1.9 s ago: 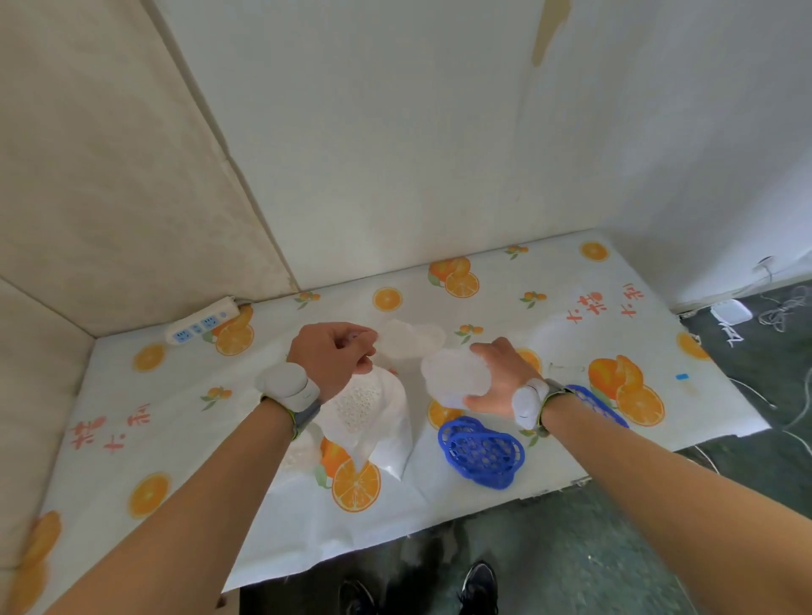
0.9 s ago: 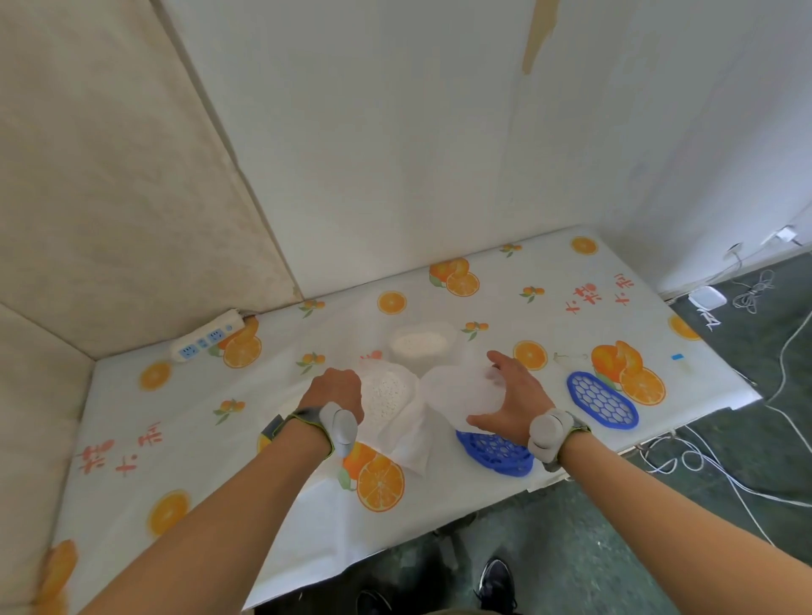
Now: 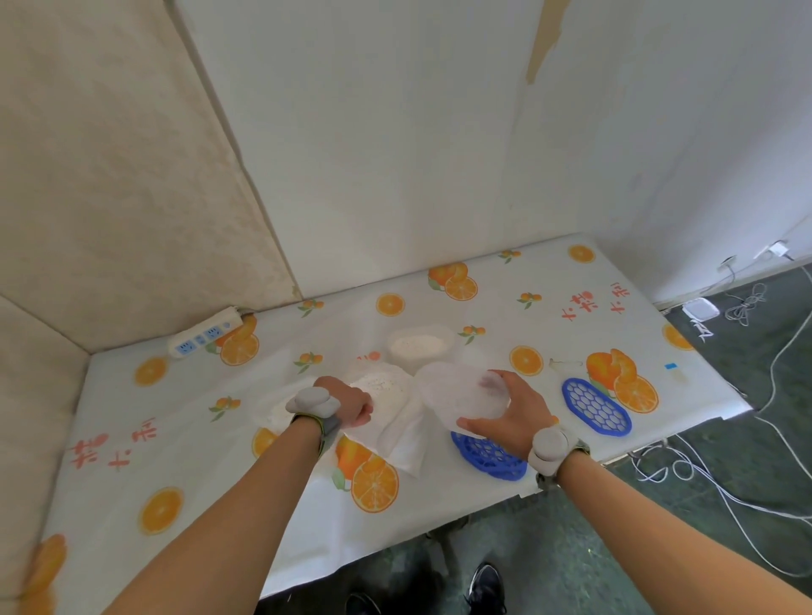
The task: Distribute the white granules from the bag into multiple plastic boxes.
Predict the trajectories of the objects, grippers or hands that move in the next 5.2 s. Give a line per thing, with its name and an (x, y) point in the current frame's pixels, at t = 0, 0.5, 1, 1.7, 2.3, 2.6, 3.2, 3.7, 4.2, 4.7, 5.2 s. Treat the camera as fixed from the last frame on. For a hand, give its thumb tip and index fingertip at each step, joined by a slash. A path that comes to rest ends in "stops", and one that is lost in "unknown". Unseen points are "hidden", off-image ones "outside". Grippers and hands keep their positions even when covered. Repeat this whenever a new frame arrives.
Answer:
clear plastic scoop: (386, 401) (376, 382) (470, 382) (416, 377) (390, 393) (394, 394) (389, 394) (377, 366) (467, 364) (458, 367) (396, 372)
left hand: (361, 377)/(362, 379) (352, 378)/(348, 381) (448, 372)/(454, 381) (391, 373)/(396, 371) (380, 381)/(372, 398) (374, 398)/(374, 406) (370, 384)/(369, 391) (352, 356)/(350, 359) (446, 353)/(452, 359) (429, 361)/(436, 352) (371, 365)/(377, 371)
right hand: (458, 418)/(481, 375) (453, 422)/(473, 374) (457, 418)/(478, 372) (454, 416)/(474, 369) (451, 409)/(473, 368) (455, 410)/(475, 368) (457, 407)/(477, 363) (453, 404)/(472, 356) stops

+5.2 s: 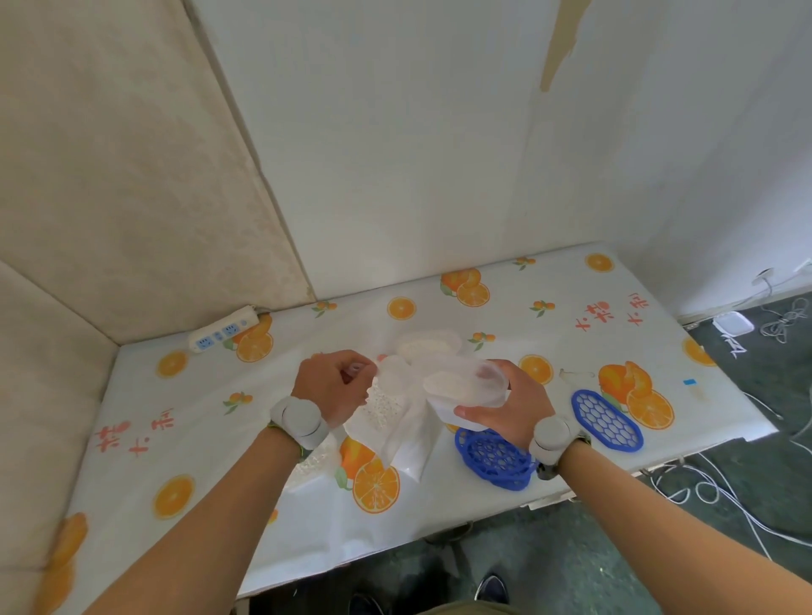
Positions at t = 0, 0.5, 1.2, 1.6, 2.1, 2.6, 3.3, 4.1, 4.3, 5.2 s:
clear plastic scoop: (395, 375) (387, 391) (395, 408) (372, 395) (434, 366) (471, 375) (373, 375) hidden hidden (415, 359)
left hand: (370, 367)/(376, 374) (373, 377)/(369, 392) (382, 395)/(383, 404) (346, 381)/(345, 380) (411, 358)/(411, 366) (448, 372)/(454, 367) (351, 365)/(353, 372) (384, 403)/(390, 416) (389, 403)/(384, 413) (390, 348)/(388, 361)

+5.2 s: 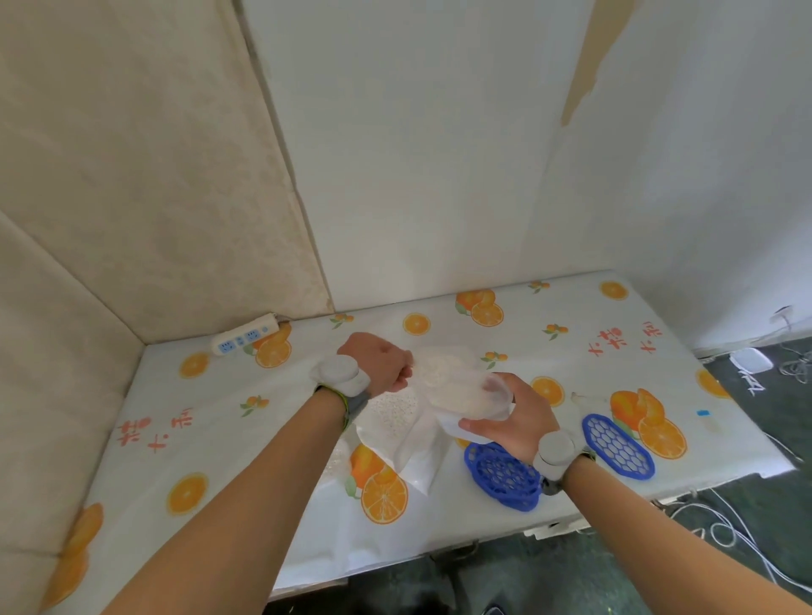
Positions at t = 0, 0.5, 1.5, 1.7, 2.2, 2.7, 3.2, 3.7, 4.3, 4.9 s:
translucent plastic box: (468, 402) (485, 399) (467, 398) (469, 398) (470, 402) (464, 398) (477, 400) (484, 396) (467, 388) (478, 396)
clear plastic scoop: (431, 369) (485, 375) (401, 397) (406, 404) (407, 412) (384, 379) (476, 373) (482, 377) (399, 349) hidden
left hand: (408, 357)/(406, 369) (465, 371)/(469, 372) (385, 390)/(384, 406) (379, 402)/(382, 409) (401, 407)/(398, 401) (364, 368)/(364, 373) (455, 357)/(459, 366) (458, 376)/(468, 368) (379, 338)/(382, 341) (397, 401)/(391, 387)
right hand: (462, 421)/(484, 377) (470, 413)/(492, 371) (462, 412)/(483, 373) (464, 413)/(485, 374) (464, 417)/(485, 377) (460, 416)/(482, 374) (464, 414)/(485, 372) (473, 412)/(494, 372) (464, 403)/(486, 364) (473, 409)/(496, 375)

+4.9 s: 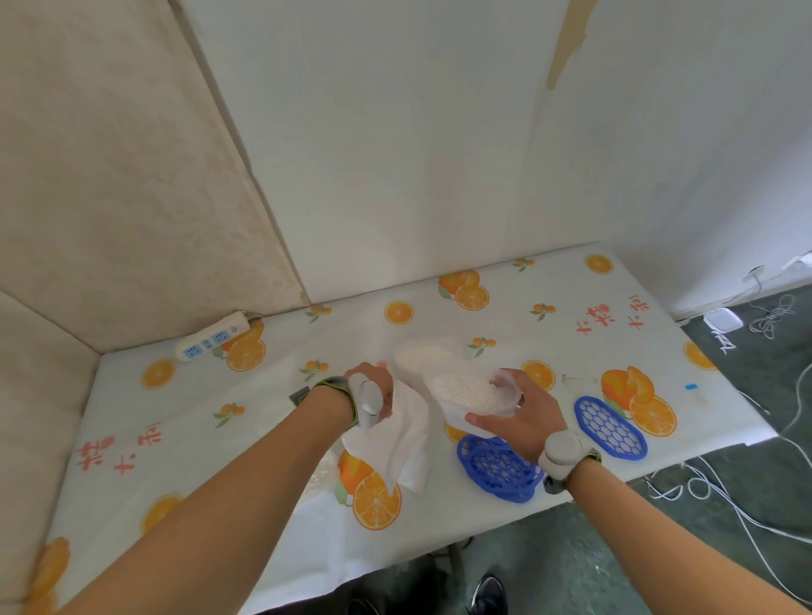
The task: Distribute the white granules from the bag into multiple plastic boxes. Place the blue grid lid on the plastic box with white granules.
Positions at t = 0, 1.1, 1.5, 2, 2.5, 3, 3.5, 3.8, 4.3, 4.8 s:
translucent plastic box: (472, 396) (507, 376) (517, 381) (531, 375) stops
blue grid lid: (500, 464) (500, 464) (500, 464) (508, 464) (505, 465) (522, 387) (519, 378) (527, 371) (529, 370) (536, 363)
left hand: (385, 407)/(377, 391) (430, 356)/(426, 358) (495, 401)/(493, 391) (505, 468)/(492, 424) (491, 483)/(489, 435) (510, 410)/(503, 360) (510, 400)/(498, 354) (522, 394)/(512, 358) (515, 415)/(496, 365) (477, 493)/(476, 433)
right hand: (469, 415)/(490, 373) (509, 401)/(518, 367) (524, 404)/(527, 368) (538, 477)/(540, 440) (527, 490)/(521, 445) (541, 411)/(538, 368) (534, 401)/(529, 359) (540, 390)/(534, 345) (544, 409)/(557, 366) (508, 493)/(508, 445)

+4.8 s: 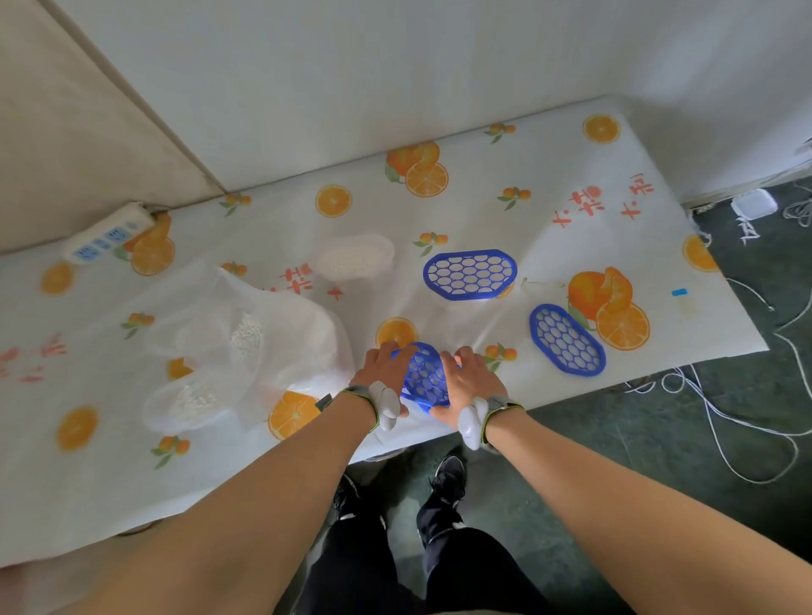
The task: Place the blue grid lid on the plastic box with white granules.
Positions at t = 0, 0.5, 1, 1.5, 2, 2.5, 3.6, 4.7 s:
blue grid lid: (422, 374) (420, 341) (364, 248) (359, 254) (362, 260) (363, 254) (351, 256) (351, 256)
blue grid lid: (429, 391) (429, 391) (429, 391) (429, 391) (429, 391) (429, 391) (422, 406) (174, 416)
left hand: (403, 410)/(409, 346) (404, 369)/(398, 306) (340, 282)/(329, 228) (339, 285)/(330, 245) (340, 285)/(333, 246) (343, 284)/(342, 244) (409, 431)/(415, 371) (173, 454)/(150, 400)
right hand: (435, 411)/(444, 359) (432, 378)/(437, 321) (373, 274)/(377, 216) (363, 274)/(366, 226) (362, 287)/(366, 237) (381, 282)/(391, 233) (430, 439)/(441, 392) (189, 435)/(181, 375)

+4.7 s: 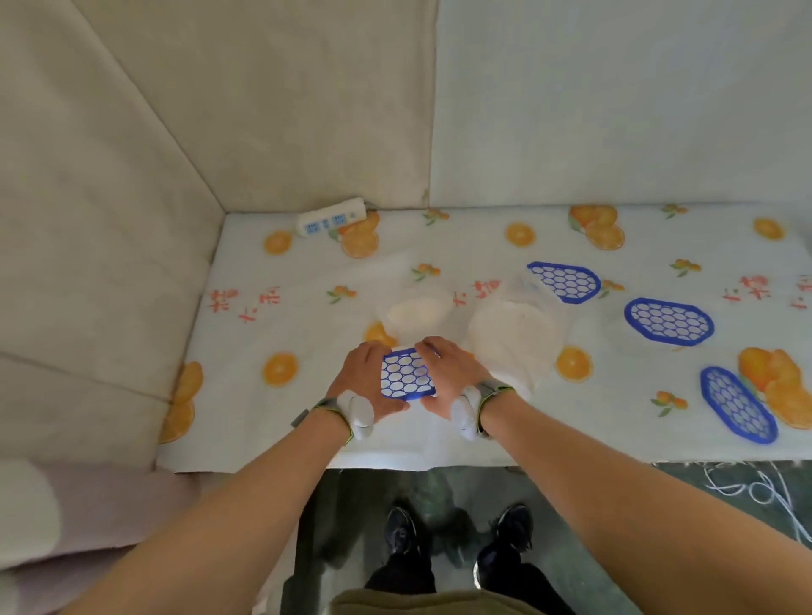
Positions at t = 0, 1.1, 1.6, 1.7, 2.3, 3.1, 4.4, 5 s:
blue grid lid: (738, 404) (738, 404) (738, 404) (738, 404) (723, 398) (618, 436) (408, 308) (391, 309)
left hand: (408, 406)/(389, 356) (405, 394)/(399, 342) (515, 453)/(516, 416) (560, 455)/(560, 417) (710, 417)/(719, 369) (652, 457)/(632, 413) (401, 331)/(390, 291) (382, 328)/(374, 284)
right hand: (423, 393)/(419, 342) (421, 389)/(429, 335) (544, 429)/(549, 402) (586, 428)/(592, 402) (734, 423)/(759, 399) (654, 475)/(648, 435) (421, 310)/(421, 284) (396, 330)/(407, 293)

